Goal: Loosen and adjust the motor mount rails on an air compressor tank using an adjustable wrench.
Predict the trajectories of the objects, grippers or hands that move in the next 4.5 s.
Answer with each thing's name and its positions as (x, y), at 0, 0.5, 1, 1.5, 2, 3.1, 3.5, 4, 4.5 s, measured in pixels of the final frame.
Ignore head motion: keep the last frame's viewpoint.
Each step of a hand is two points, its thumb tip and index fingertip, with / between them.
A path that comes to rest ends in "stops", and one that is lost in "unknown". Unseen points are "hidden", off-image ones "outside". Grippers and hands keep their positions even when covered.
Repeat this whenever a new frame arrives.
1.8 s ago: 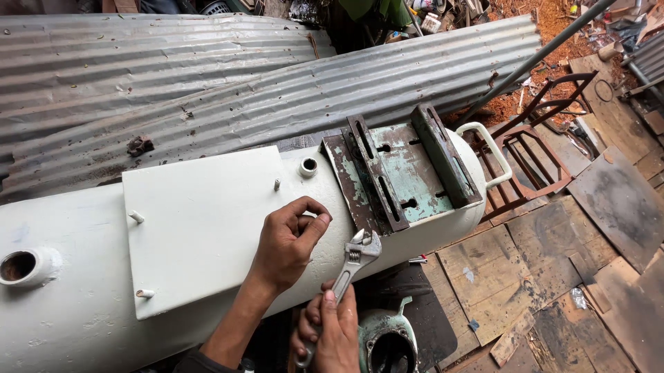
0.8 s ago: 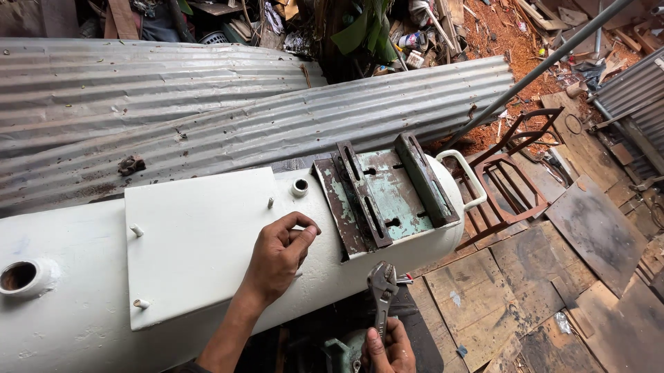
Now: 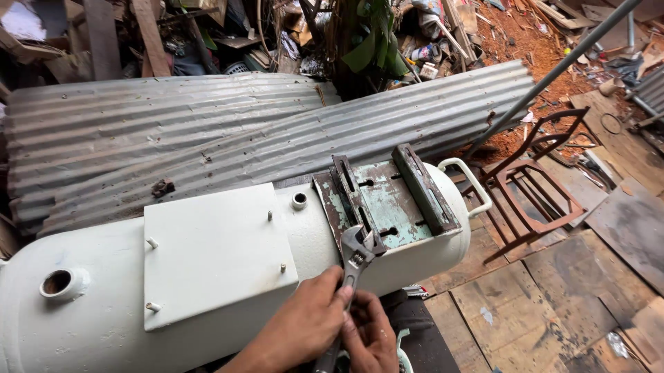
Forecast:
silver adjustable wrench: (347, 290) (384, 297) (488, 262) (492, 257) (508, 269) (483, 253) (472, 263) (455, 280) (460, 271)
left hand: (347, 289)/(339, 290) (381, 298)/(387, 300) (457, 217)/(441, 204) (457, 199)/(446, 180) (461, 203)/(450, 183) (453, 199)/(443, 190) (448, 203)/(439, 194) stops
right hand: (348, 312)/(349, 292) (377, 327)/(376, 316) (486, 268)/(483, 247) (487, 249)/(485, 252) (483, 242)/(483, 258) (475, 241)/(480, 259) (465, 254)/(467, 264) (450, 275)/(446, 283) (457, 265)/(450, 276)

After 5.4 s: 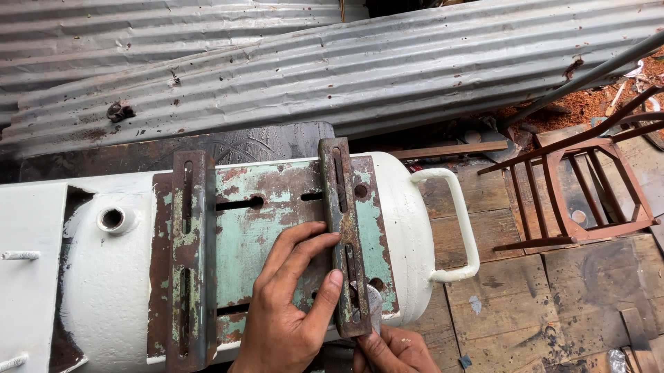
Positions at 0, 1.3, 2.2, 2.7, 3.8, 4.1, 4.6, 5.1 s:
silver adjustable wrench: (373, 337) (401, 333) (434, 293) (433, 282) (423, 252) (414, 236) (387, 210) (444, 266)
left hand: (335, 272)/(334, 241) (357, 268)/(312, 211) (353, 263)/(310, 209) (331, 256)/(314, 211) (330, 252)/(313, 207) (329, 251)/(311, 206) (330, 255)/(307, 206) (331, 259)/(312, 209)
right hand: (366, 333)/(359, 359) (402, 341)/(394, 293) (416, 292)/(393, 268) (412, 286)/(386, 257) (399, 264)/(382, 241) (392, 241)/(379, 228) (385, 231)/(387, 217) (423, 280)/(431, 263)

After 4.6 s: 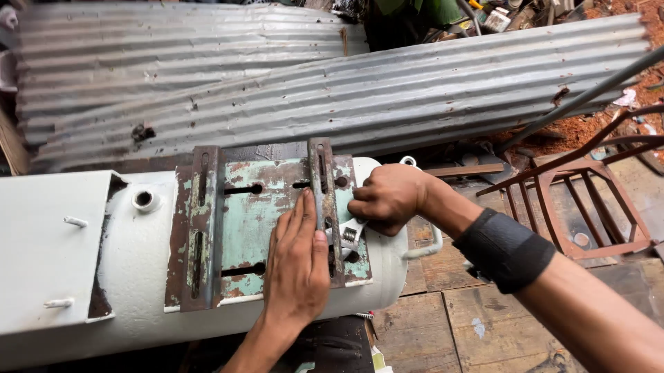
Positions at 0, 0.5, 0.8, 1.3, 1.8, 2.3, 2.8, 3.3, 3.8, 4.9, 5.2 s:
silver adjustable wrench: (371, 205) (417, 249) (403, 287) (404, 285) (408, 260) (399, 289) (402, 295) (406, 281) (405, 259) (392, 263) (389, 261)
right hand: (370, 224)/(371, 211) (399, 261)/(408, 248) (381, 291)/(385, 269) (380, 289)/(380, 265) (385, 268)/(385, 250) (371, 291)/(374, 266) (375, 295)/(379, 271) (379, 284)/(384, 265) (382, 266)/(386, 246) (361, 269)/(396, 280) (361, 268)/(389, 279)

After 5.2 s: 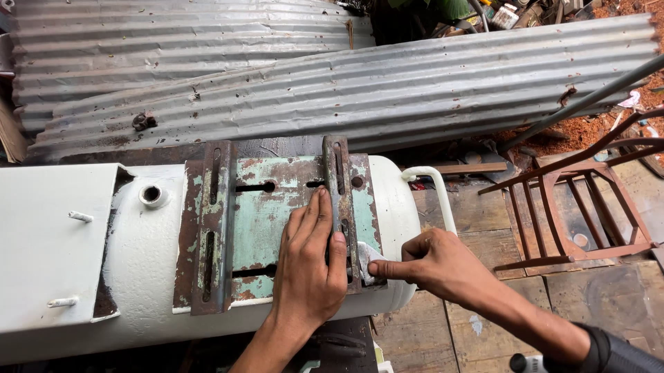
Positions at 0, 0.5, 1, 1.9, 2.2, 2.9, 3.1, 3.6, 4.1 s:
silver adjustable wrench: (405, 265) (408, 261) (419, 280) (400, 207) (451, 225) (436, 280) (428, 255) (426, 270) (453, 304)
right hand: (377, 272)/(404, 284) (378, 269)/(422, 283) (389, 290)/(397, 266) (389, 234)/(392, 215) (432, 239)/(443, 230) (424, 282)/(410, 264) (421, 261)/(397, 240) (408, 284)/(391, 252) (423, 301)/(424, 281)

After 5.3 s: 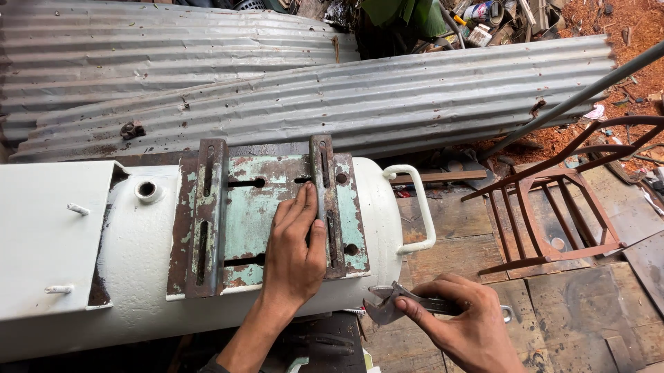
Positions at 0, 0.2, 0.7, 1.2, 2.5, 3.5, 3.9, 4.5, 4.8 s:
silver adjustable wrench: (436, 307) (436, 306) (426, 300) (403, 240) (407, 248) (434, 282) (419, 252) (406, 250) (396, 226)
right hand: (398, 302)/(410, 297) (395, 303)/(407, 296) (392, 300)/(402, 290) (379, 257)/(374, 233) (374, 261)/(367, 239) (393, 286)/(400, 275) (389, 270)/(391, 248) (372, 263)/(368, 240) (368, 249)/(358, 226)

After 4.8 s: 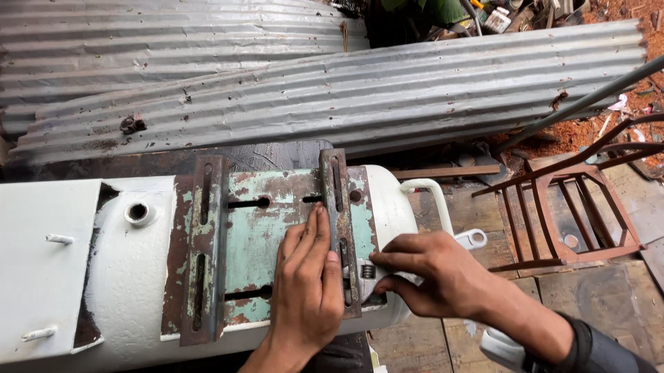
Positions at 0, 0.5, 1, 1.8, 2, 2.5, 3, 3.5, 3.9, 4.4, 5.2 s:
silver adjustable wrench: (417, 261) (420, 265) (401, 231) (394, 230) (388, 228) (400, 230) (401, 229) (395, 228) (400, 226) (403, 230) (398, 231)
right hand: (384, 286)/(372, 260) (388, 289)/(378, 262) (371, 265)/(393, 251) (369, 250)/(387, 241) (361, 243)/(384, 238) (364, 244)/(392, 243) (366, 237)/(391, 238) (365, 235)/(393, 240) (365, 233)/(394, 241) (371, 236)/(398, 243) (370, 231)/(391, 240)

